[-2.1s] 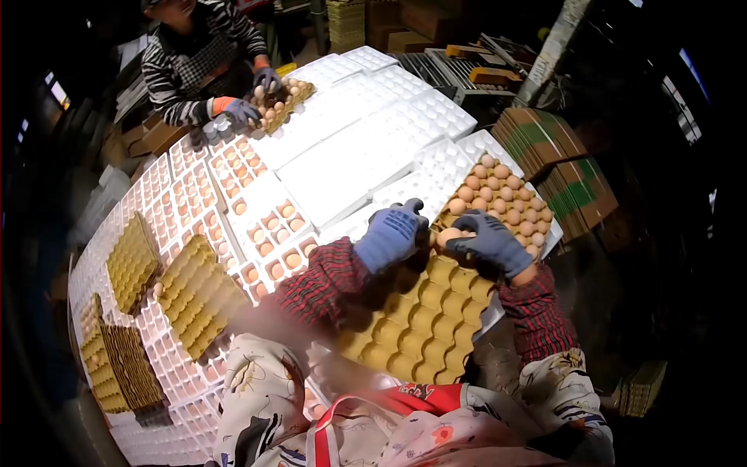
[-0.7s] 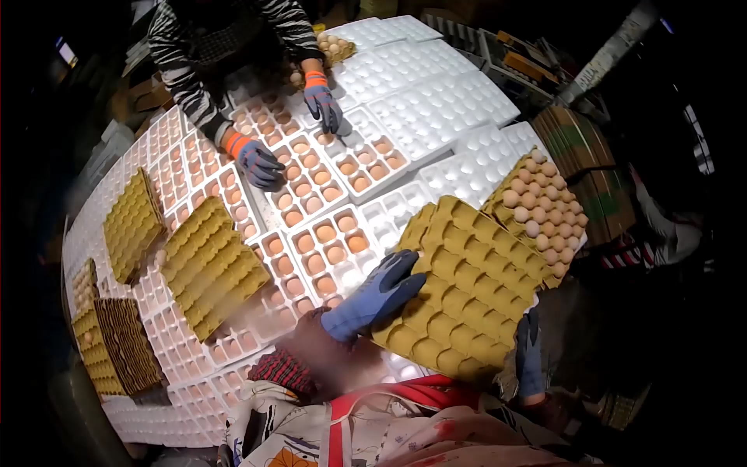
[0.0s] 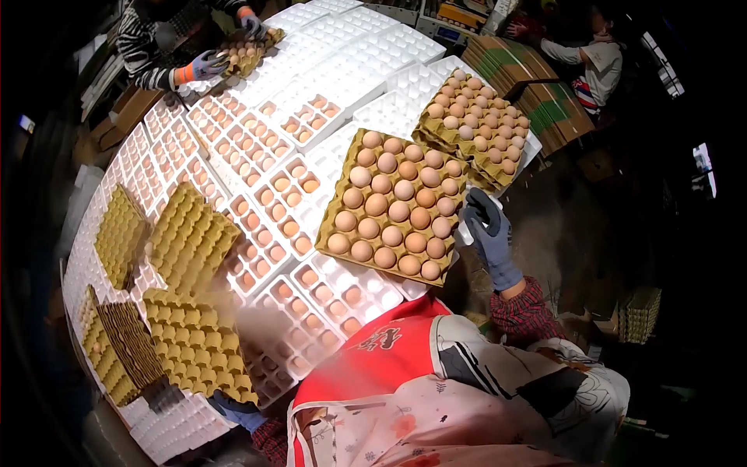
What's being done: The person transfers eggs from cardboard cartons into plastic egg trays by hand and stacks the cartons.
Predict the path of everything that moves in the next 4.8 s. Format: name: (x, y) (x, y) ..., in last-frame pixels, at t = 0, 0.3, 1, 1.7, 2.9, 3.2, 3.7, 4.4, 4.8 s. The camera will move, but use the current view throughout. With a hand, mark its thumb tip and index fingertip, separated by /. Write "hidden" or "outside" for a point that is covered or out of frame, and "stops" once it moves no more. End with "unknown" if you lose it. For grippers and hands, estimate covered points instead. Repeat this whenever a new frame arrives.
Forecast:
yellow cardboard egg carton: (198, 344) (224, 362) stops
yellow cardboard egg carton: (393, 205) (393, 205) (395, 205) (385, 224) (291, 266) stops
brown egg: hidden hidden hidden hidden hidden hidden (266, 281) (186, 251) (186, 251)
left hand: (214, 393)/(211, 384) (234, 377)/(212, 383) (324, 209)/(318, 194) (328, 236)/(328, 223) (324, 298)/(301, 288) (346, 275)/(329, 265) (271, 315)/(270, 288) (132, 274)/(134, 260) (337, 311)/(320, 294)
right hand: (467, 217)/(473, 194) (468, 221)/(473, 201) (458, 213)/(446, 204) (450, 204)/(428, 206) (356, 261)/(339, 244) (349, 237)/(334, 223) (335, 243)/(316, 235) (390, 205)/(371, 214) (434, 235)/(418, 235)

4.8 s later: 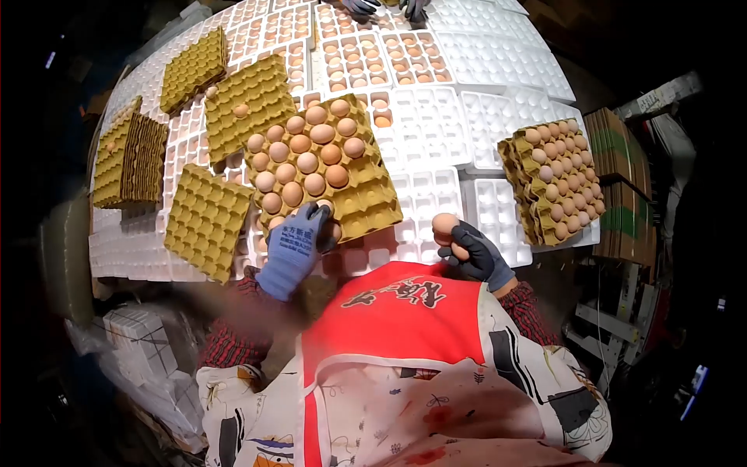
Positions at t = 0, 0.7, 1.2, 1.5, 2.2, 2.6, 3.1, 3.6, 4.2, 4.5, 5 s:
left hand: (329, 236)/(325, 212) (332, 239)/(322, 219) (373, 267)/(369, 255) (357, 275)/(354, 255) (300, 234)/(300, 211) (284, 193)/(284, 163) (320, 192)/(315, 169) (431, 209)/(429, 197) (449, 172)/(446, 162) (449, 257)/(454, 237) (301, 207)/(299, 185)
right hand: (458, 235)/(445, 226) (413, 251)/(406, 223) (421, 236)/(418, 219) (379, 233)/(377, 210) (342, 191)/(334, 168) (363, 159)/(356, 128) (439, 249)/(446, 229) (451, 231)/(450, 214) (442, 230)/(438, 213) (450, 212)/(448, 196) (329, 162)/(322, 148)

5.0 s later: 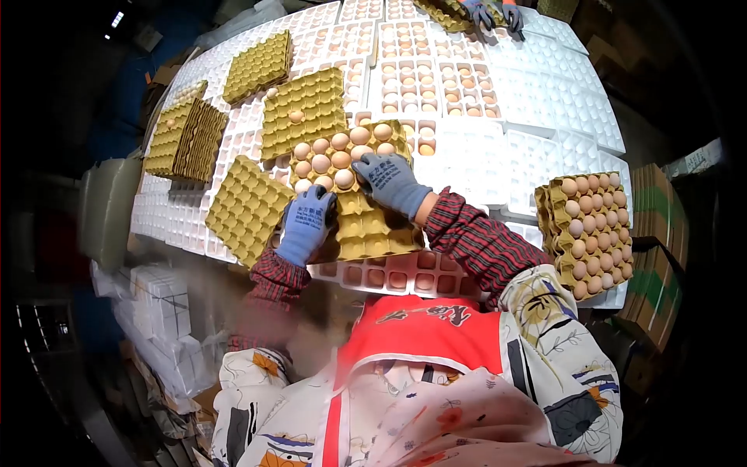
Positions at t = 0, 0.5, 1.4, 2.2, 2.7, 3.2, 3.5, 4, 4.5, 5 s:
left hand: (330, 218)/(332, 198) (347, 180)/(344, 160) (358, 163)/(361, 144) (447, 184)/(449, 168) (478, 194)/(486, 186) (483, 179)/(488, 162) (317, 224)/(313, 204) (310, 267)/(305, 245) (303, 235)/(301, 214) (278, 218)/(284, 196)
right hand: (362, 183)/(357, 169) (385, 155)/(383, 150) (471, 156)/(473, 154) (424, 234)/(421, 212) (495, 236)/(503, 218) (500, 206)/(510, 191) (345, 210)/(340, 188) (339, 166)/(337, 149) (306, 175)/(306, 165) (316, 176)/(314, 153)

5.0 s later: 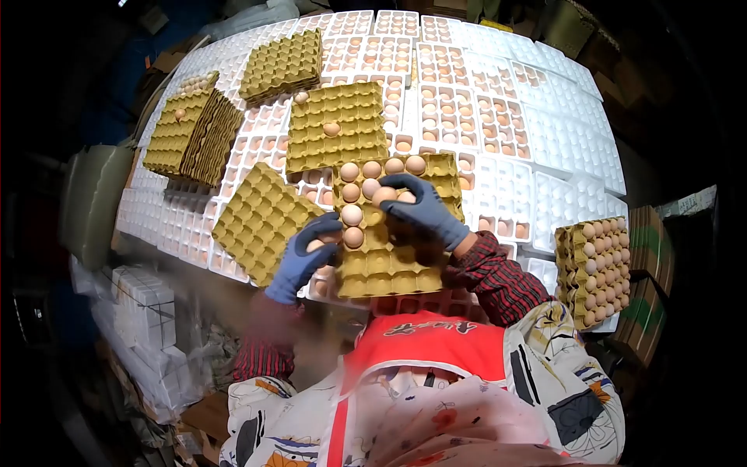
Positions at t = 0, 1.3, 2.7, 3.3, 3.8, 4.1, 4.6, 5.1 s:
left hand: (332, 248)/(336, 222) (477, 219)/(474, 212) (360, 205)/(357, 182) (331, 169)/(333, 153) (369, 155)/(372, 136) (486, 168)/(491, 155) (555, 184)/(556, 169) (445, 217)/(424, 184)
right hand: (383, 207)/(379, 180) (518, 213)/(513, 206) (393, 171)/(393, 150) (375, 168)/(378, 153) (511, 187)/(516, 178) (514, 182)/(526, 168) (536, 249)/(543, 235) (483, 263)/(485, 231)

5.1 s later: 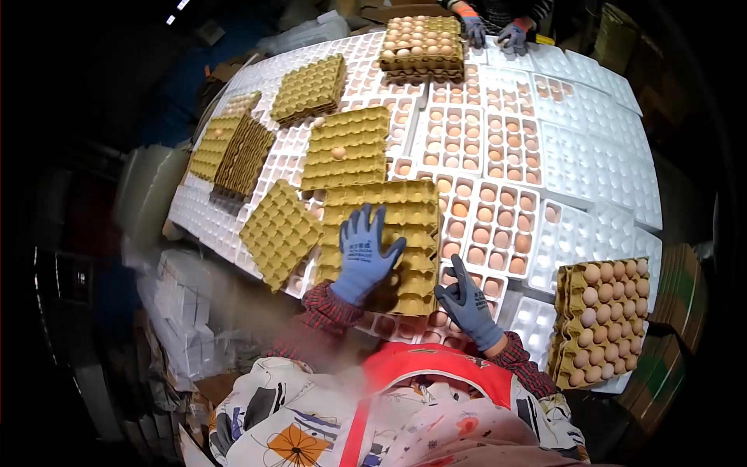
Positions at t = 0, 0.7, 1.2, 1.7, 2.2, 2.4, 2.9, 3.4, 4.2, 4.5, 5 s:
yellow cardboard egg carton: (379, 245) (289, 213) (256, 194) (280, 228) stops
cardboard carton with a broken egg: hidden (324, 251) (324, 251) (324, 251) (371, 267) (376, 272) (436, 215) (491, 163) stops
left hand: (405, 245)/(385, 212) (278, 257)/(271, 240) (278, 256)/(261, 227) (303, 263)/(295, 240) (327, 249)/(341, 247) (328, 249)/(347, 250) (370, 185)/(388, 190) (453, 126)/(452, 133) (494, 197)/(501, 181) (504, 190)/(514, 166) (504, 184)/(505, 167)
right hand: (439, 295)/(454, 262) (303, 239)/(300, 219) (349, 234)/(351, 215) (442, 271)/(448, 257) (422, 251)/(438, 249) (417, 251)/(431, 239) (481, 212)/(482, 203) (531, 168)/(533, 167) (523, 201)/(532, 186) (544, 182)/(548, 171) (530, 188)/(541, 175)

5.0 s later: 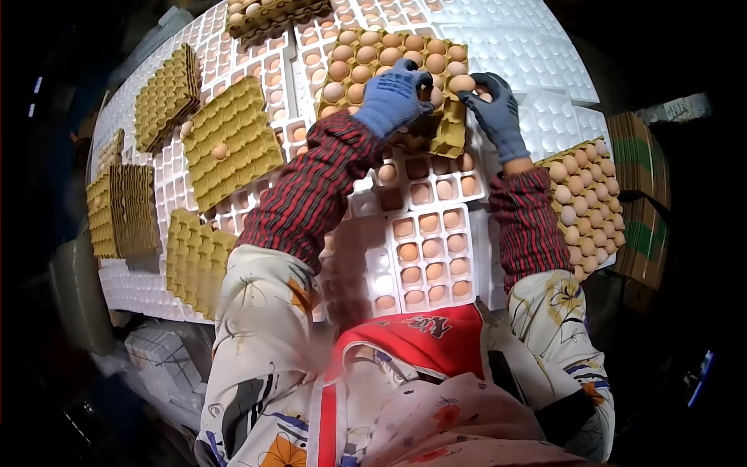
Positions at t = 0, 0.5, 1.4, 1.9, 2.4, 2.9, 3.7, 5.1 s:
left hand: (428, 107)/(423, 87) (344, 255)/(344, 235) (359, 138)/(364, 117) (363, 97)/(358, 79) (381, 263)/(377, 240) (394, 270)/(404, 252) (503, 251)/(516, 229) (554, 217)/(530, 204)
right hand: (459, 101)/(466, 83) (375, 260)/(371, 236) (397, 102)/(409, 86) (398, 99)/(409, 85) (374, 97)/(377, 81) (474, 281)/(467, 263) (524, 293)/(528, 279) (635, 184)/(616, 177)

